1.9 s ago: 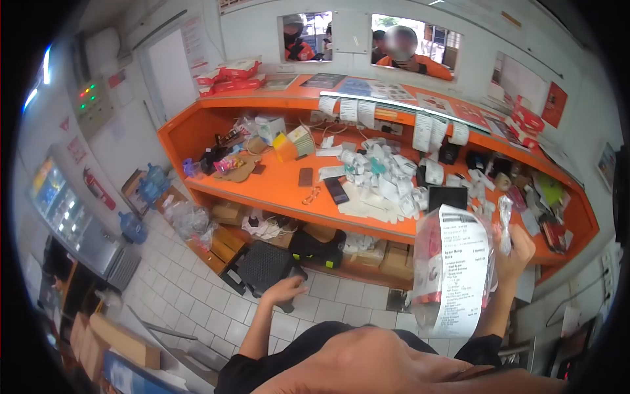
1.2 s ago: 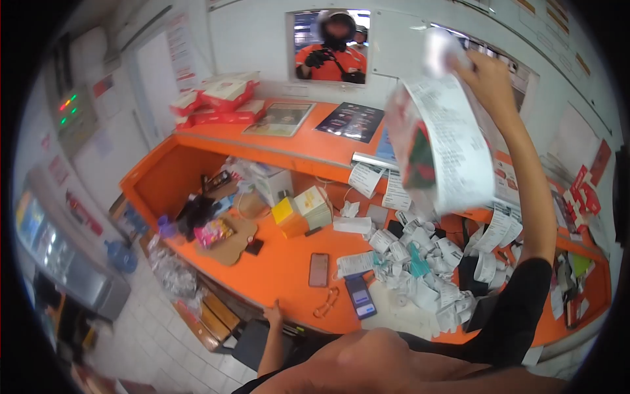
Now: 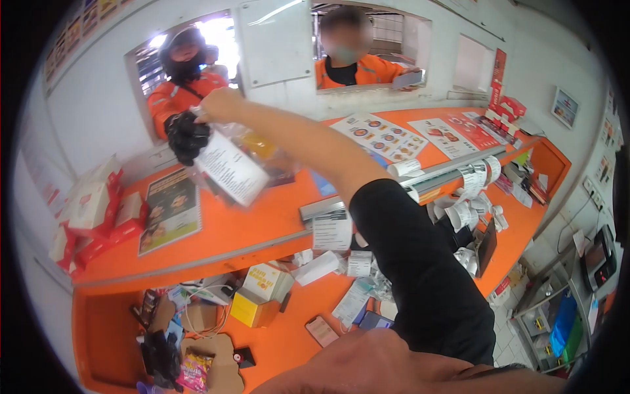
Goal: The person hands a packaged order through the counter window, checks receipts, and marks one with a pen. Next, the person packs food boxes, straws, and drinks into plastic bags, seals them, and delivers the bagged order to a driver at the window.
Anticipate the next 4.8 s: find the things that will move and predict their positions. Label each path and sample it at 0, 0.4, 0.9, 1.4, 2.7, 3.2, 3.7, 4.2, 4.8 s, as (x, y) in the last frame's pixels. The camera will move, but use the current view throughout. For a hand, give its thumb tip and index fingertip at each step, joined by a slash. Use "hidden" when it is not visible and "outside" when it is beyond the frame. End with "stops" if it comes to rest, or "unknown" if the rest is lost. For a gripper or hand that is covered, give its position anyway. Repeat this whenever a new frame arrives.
clear bag of packed food with receipt: (239, 161) (231, 172) (230, 162) (230, 162) hidden hidden hidden hidden hidden
white order receipt: (479, 174) (479, 174) (479, 174) (479, 174) (479, 174) (479, 174) (479, 174) (493, 163) (419, 102)
right hand: (197, 125)/(213, 113) (215, 140)/(213, 123) (345, 170)/(332, 162) (418, 209)/(422, 194) (479, 189)/(474, 179) (472, 194)/(468, 185) (479, 190)/(477, 179) (499, 161)/(498, 153) (438, 94)/(437, 78)

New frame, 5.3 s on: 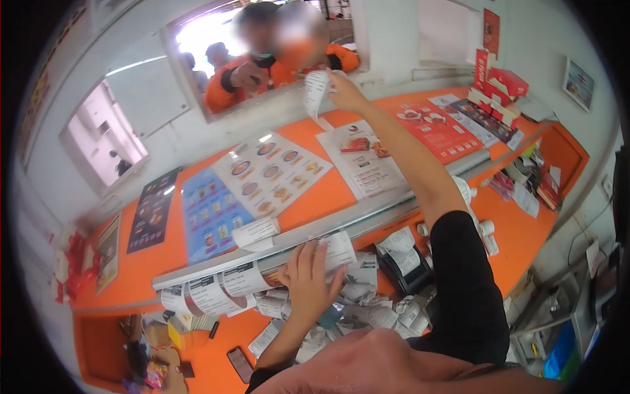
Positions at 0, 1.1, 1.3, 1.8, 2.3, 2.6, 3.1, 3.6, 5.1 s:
white order receipt: (316, 96) (260, 59) hidden hidden hidden hidden hidden hidden hidden
long printed receipt with QR code: (402, 250) (402, 250) (397, 248) (398, 249) (404, 260) (401, 260) (396, 267) (392, 272) (392, 272)
left hand: (340, 268)/(322, 246) (367, 336)/(369, 328) (362, 343)/(363, 333) (362, 356)/(360, 346) (384, 317)/(386, 305) (392, 306)/(392, 293) (396, 300)/(396, 288) (404, 312)/(404, 300) (341, 268)/(325, 243)
right hand: (330, 92)/(326, 66) (421, 302)/(413, 287) (406, 265)/(411, 255) (410, 267)/(411, 254) (425, 272)/(422, 262) (420, 278)/(418, 258) (419, 279)/(418, 258) (475, 191)/(479, 179) (392, 235)/(395, 212)

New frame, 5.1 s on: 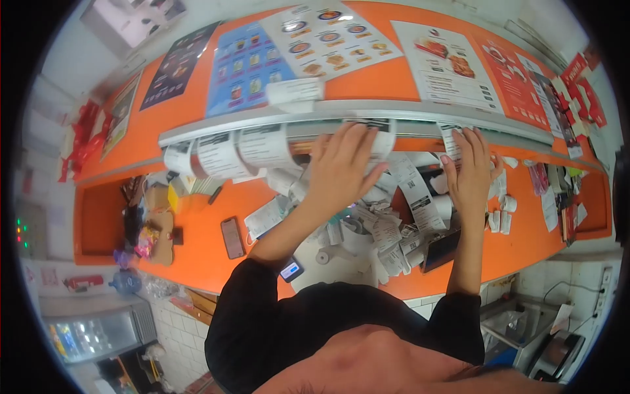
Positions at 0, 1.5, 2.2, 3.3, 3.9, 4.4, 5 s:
left hand: (380, 165)/(376, 129) (199, 158)/(182, 149) outside outside outside outside outside
right hand: (445, 155)/(458, 134) (435, 143)/(446, 124) outside outside outside outside outside

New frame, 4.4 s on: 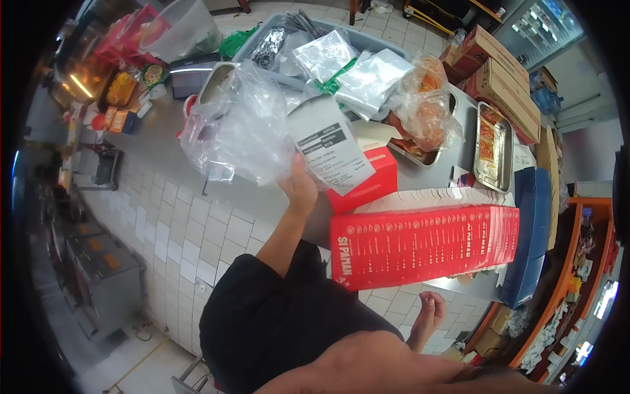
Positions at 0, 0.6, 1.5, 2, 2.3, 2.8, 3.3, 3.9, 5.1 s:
clear plastic bag with attached receipt: (276, 136) (251, 159) hidden hidden hidden (198, 106) stops
left hand: (290, 156)/(297, 143) (276, 130)/(271, 122) (152, 232)/(153, 231) (153, 208)/(155, 207) (126, 157)/(128, 162) (144, 115)/(149, 114) (143, 113)/(148, 111) (140, 121)/(142, 121) (137, 112)/(140, 113)
right hand: (430, 299)/(429, 294) (326, 271)/(322, 268) (127, 141)/(128, 139) (142, 119)/(144, 112) (107, 107)/(105, 105) (100, 125)/(102, 123) (124, 116)/(129, 110) (143, 117)/(153, 113) (142, 113)/(150, 99)

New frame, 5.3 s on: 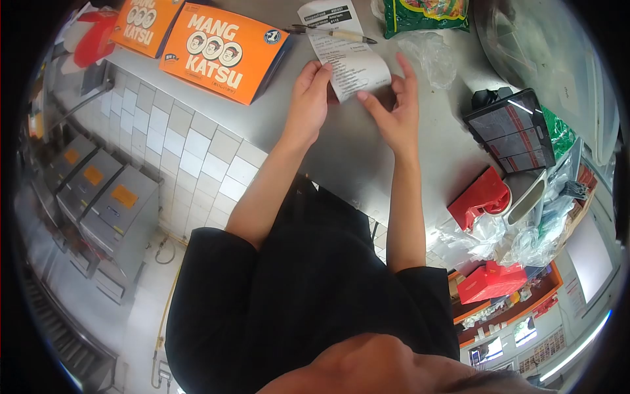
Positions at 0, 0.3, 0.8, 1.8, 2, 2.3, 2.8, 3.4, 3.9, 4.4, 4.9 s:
long white order receipt: (345, 51) (353, 82) (354, 86) (373, 69) stops
pen: (336, 33) (336, 33) (340, 26) (368, 51) (373, 56) stops
orange and blue Mang Katsu box: (224, 53) (224, 53) (224, 53) (217, 56) (240, 47) (293, 99) (401, 189) (401, 189) (398, 170) (413, 174) (414, 173)
left hand: (333, 65)/(339, 70) (335, 78)/(328, 72) (359, 122)/(343, 71) (223, 138)/(219, 101) (191, 80)/(193, 54) (248, 135)/(251, 119) (428, 265)/(432, 256) (444, 274)/(449, 271) (387, 207)/(415, 189) (424, 245)/(451, 241) (441, 231)/(440, 231)
right hand: (364, 94)/(393, 60) (370, 126)/(386, 103) (359, 56)/(363, 41) (365, 178)/(375, 161) (428, 235)/(436, 233) (474, 237)/(477, 233) (485, 241)/(491, 234) (409, 258)/(408, 252) (369, 211)/(378, 215) (476, 248)/(481, 246) (414, 260)/(412, 256)

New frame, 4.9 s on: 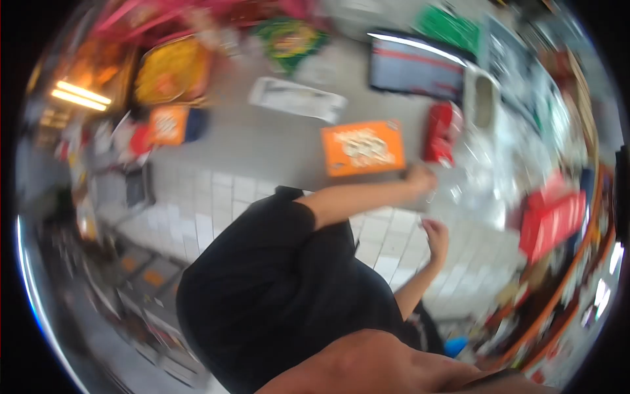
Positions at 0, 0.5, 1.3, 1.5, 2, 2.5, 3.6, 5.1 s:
orange and blue Mang Katsu box: (176, 125) (180, 122) (200, 139) (254, 147) (360, 151) stops
clear plastic bag: hidden hidden hidden hidden (474, 181) (504, 238) (448, 216) (231, 150)
left hand: (435, 184)/(435, 184) (156, 132)/(152, 126) (173, 131)/(199, 122) (217, 171)/(246, 129) (411, 210)/(434, 181) (510, 243)/(508, 223) (435, 256)/(432, 247) (184, 155)/(188, 149)
right hand: (424, 223)/(423, 221) (173, 162)/(177, 161) (179, 150)/(199, 139) (274, 195)/(302, 197) (481, 171)/(494, 167) (522, 235)/(533, 223) (450, 241)/(449, 234) (271, 148)/(264, 133)

